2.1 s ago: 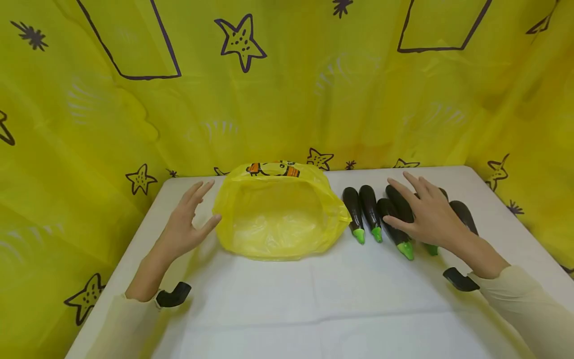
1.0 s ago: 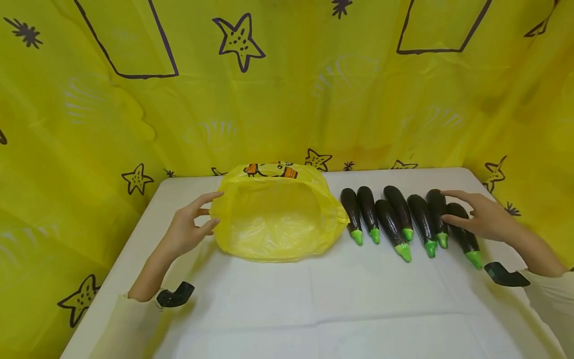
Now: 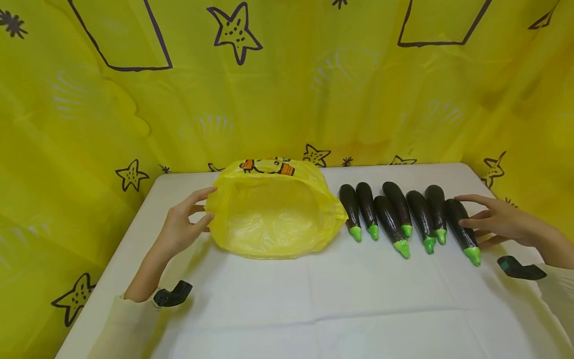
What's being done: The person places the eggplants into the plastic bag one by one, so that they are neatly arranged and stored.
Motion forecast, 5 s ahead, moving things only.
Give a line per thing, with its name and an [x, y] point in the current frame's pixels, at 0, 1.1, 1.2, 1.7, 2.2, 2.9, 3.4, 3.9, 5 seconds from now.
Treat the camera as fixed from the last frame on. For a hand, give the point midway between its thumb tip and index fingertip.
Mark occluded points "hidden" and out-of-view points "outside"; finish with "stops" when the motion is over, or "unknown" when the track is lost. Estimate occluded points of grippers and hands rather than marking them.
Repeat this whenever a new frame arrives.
dark purple eggplant with green stem: [461, 229] [448, 215] [441, 213] [408, 209] [368, 214] [306, 218] [273, 226] [260, 217] [242, 206]
right hand: [466, 212] [449, 195] [446, 194] [412, 190] [372, 193] [311, 200] [277, 208] [263, 200] [246, 191]

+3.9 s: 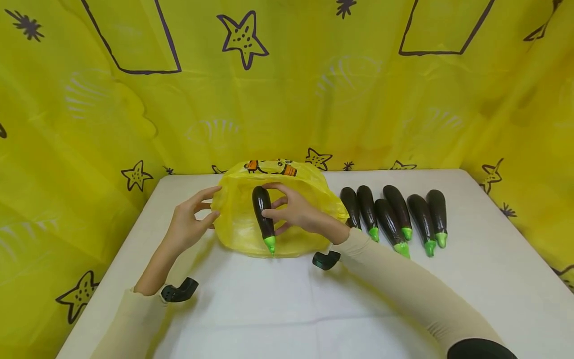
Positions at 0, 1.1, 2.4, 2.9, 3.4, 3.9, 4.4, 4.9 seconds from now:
dark purple eggplant with green stem: [264, 216] [246, 207] [247, 212] stops
right hand: [266, 201] [249, 192] [249, 198] [250, 197] [250, 201] [255, 212] [267, 220] [282, 217]

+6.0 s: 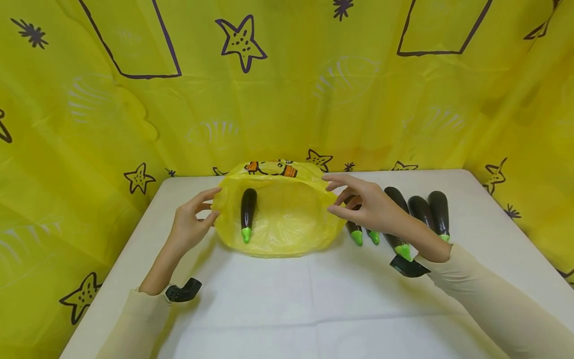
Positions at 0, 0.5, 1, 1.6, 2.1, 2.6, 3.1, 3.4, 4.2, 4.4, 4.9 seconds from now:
dark purple eggplant with green stem: [439, 216] [439, 216] [439, 216] [439, 216] [439, 216] [439, 216] [439, 216] [439, 217] [439, 218] [440, 217] [446, 207]
right hand: [331, 196] [364, 184] [397, 179] [423, 179] [436, 183] [440, 191] [442, 201] [442, 202] [441, 203] [441, 203] [446, 191]

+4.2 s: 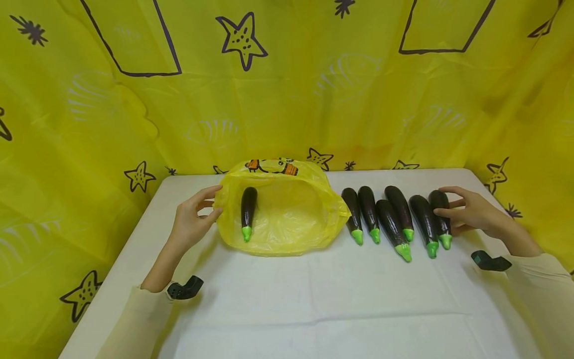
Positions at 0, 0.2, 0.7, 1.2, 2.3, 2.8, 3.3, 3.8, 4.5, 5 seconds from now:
dark purple eggplant with green stem: [440, 217] [441, 217] [448, 207] [442, 196] [410, 188] [382, 192] [352, 200] [321, 204] [286, 219] [271, 224]
right hand: [442, 202] [442, 202] [447, 190] [444, 178] [414, 168] [384, 173] [354, 179] [321, 187] [288, 202] [272, 209]

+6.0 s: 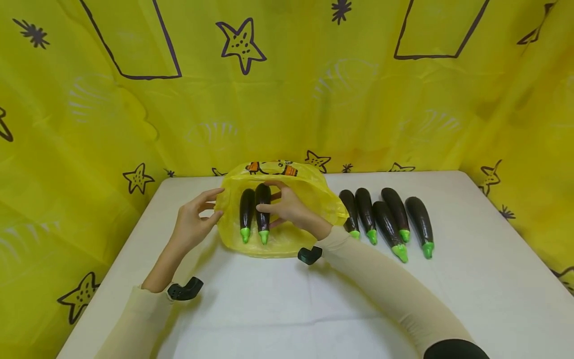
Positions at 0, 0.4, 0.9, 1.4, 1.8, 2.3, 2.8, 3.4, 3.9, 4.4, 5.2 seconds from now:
right hand: [264, 196] [263, 195] [261, 197] [261, 199] [259, 199] [258, 199] [258, 198] [259, 199] [260, 205] [264, 218] [280, 225]

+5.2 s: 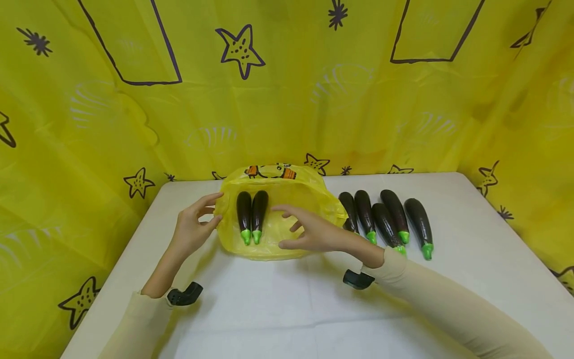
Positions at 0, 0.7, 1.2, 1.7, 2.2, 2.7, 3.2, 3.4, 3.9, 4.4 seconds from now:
right hand: [280, 227] [323, 207] [357, 195] [387, 192] [407, 199] [418, 202] [421, 210] stops

